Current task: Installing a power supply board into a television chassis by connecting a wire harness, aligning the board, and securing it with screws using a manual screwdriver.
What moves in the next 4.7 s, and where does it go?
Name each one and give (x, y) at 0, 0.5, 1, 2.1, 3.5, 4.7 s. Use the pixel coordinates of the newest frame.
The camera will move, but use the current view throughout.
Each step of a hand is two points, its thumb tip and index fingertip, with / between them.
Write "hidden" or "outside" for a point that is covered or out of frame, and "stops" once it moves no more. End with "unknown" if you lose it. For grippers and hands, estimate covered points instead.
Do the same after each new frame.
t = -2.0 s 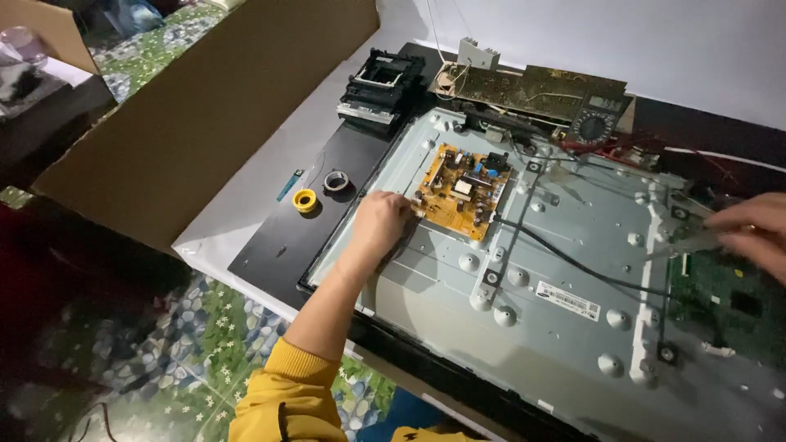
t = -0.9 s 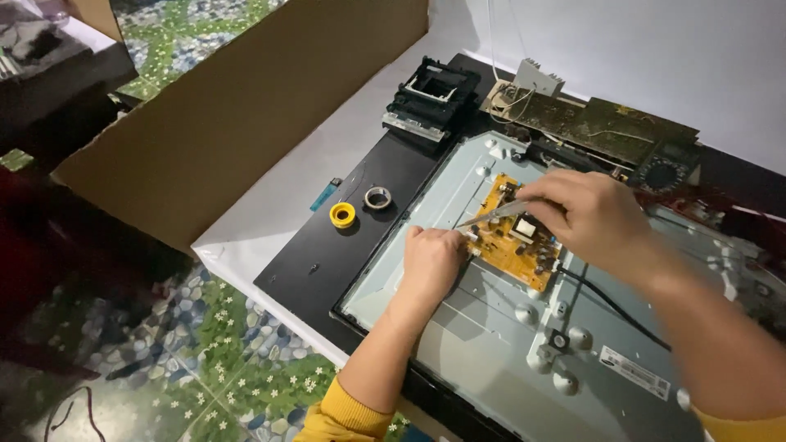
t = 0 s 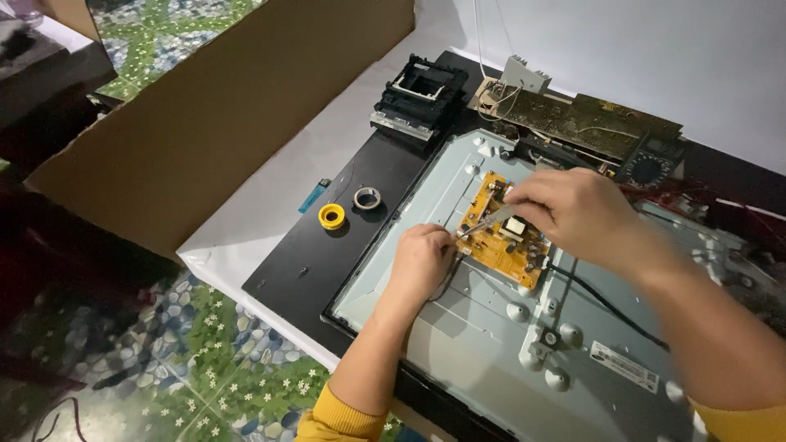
metal tweezers: (490, 220) (487, 219) (481, 222) (523, 233) (533, 238) (474, 211)
thin black wire harness with connector: (447, 280) (446, 280) (447, 280) (448, 278) (450, 259) (443, 275)
left hand: (453, 244)/(451, 249) (453, 250)/(451, 236) (452, 253)/(452, 233) (438, 250)/(439, 245) (454, 243)/(445, 242) (450, 244)/(445, 239)
right hand: (515, 198)/(507, 201) (509, 200)/(503, 203) (499, 208)/(493, 205) (551, 220)/(544, 213) (553, 226)/(549, 224) (485, 206)/(478, 193)

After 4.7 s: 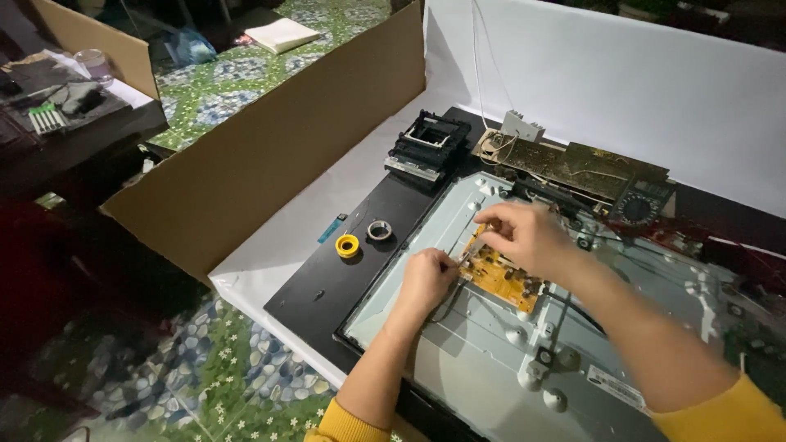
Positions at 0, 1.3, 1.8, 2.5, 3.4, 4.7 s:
right hand: (485, 236)/(478, 225) (471, 251)/(466, 246) (469, 250)/(465, 246) (475, 246)/(478, 244) (471, 255)/(468, 249) (468, 247)/(471, 246)

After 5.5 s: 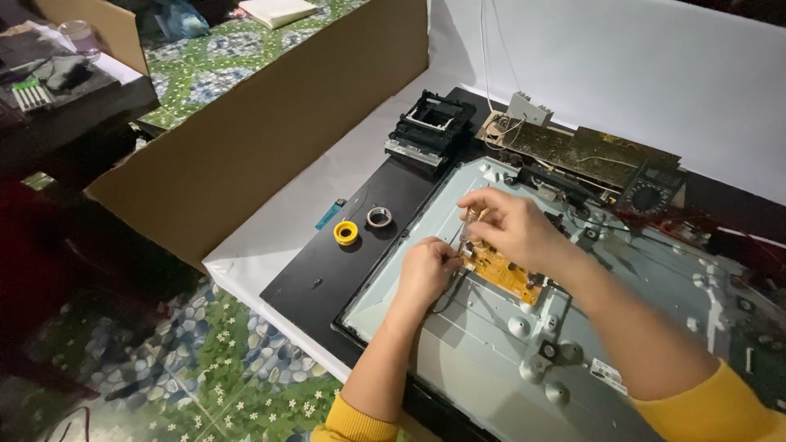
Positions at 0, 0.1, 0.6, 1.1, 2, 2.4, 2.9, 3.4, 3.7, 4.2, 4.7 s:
left hand: (462, 266)/(454, 260) (463, 266)/(455, 260) (462, 266)/(455, 260) (435, 257)/(445, 245) (456, 267)/(457, 262) (450, 263)/(453, 263) (453, 263)/(454, 261) (454, 264)/(454, 260) stops
right hand: (474, 228)/(461, 205) (472, 228)/(458, 209) (462, 227)/(467, 216) (478, 225)/(468, 209) (478, 227)/(466, 213) (488, 220)/(478, 203) (487, 223)/(475, 205) (481, 228)/(473, 213) (482, 228)/(473, 214) (481, 228)/(470, 214) (484, 231)/(465, 225)

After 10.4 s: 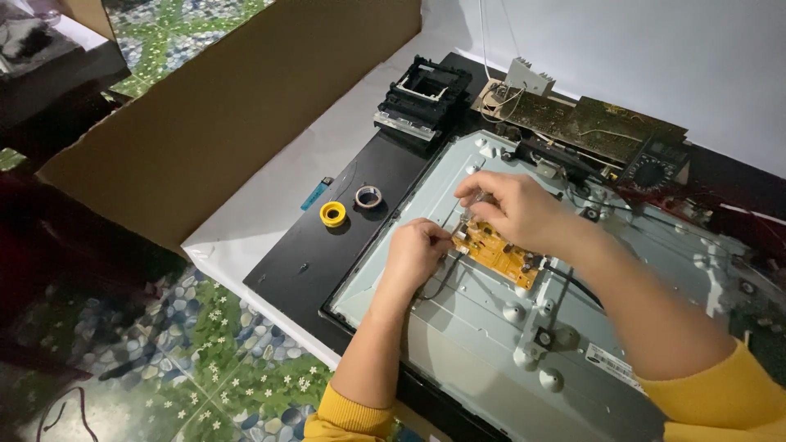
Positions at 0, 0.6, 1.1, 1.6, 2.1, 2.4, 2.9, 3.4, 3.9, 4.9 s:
right hand: (478, 205)/(463, 201) (466, 210)/(454, 204) (464, 209)/(457, 201) (460, 207)/(456, 197) (457, 211)/(464, 199) (462, 213)/(457, 202) (472, 208)/(465, 200) (476, 207)/(470, 200) (475, 208)/(468, 204) (490, 213)/(483, 204)

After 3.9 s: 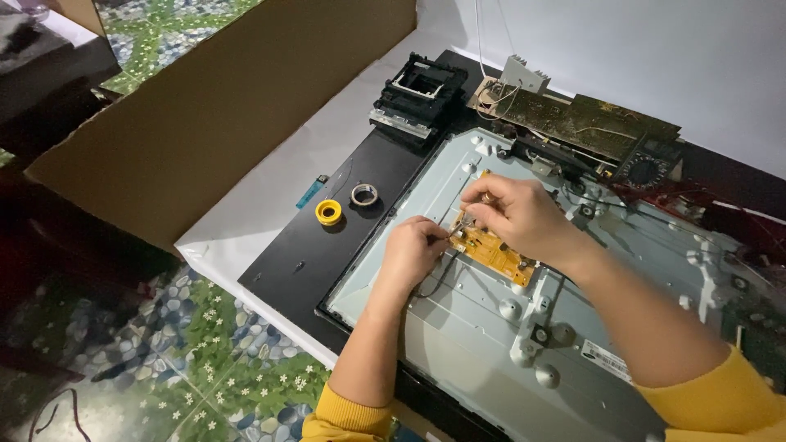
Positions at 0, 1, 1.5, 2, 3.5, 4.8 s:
metal tweezers: (463, 222) (472, 221) (469, 232) (481, 232) (470, 227) (467, 225)
right hand: (472, 207)/(465, 202) (488, 211)/(481, 202) (483, 220)/(475, 211) (501, 223)/(494, 215) (484, 212)/(478, 205) (482, 210)/(474, 204)

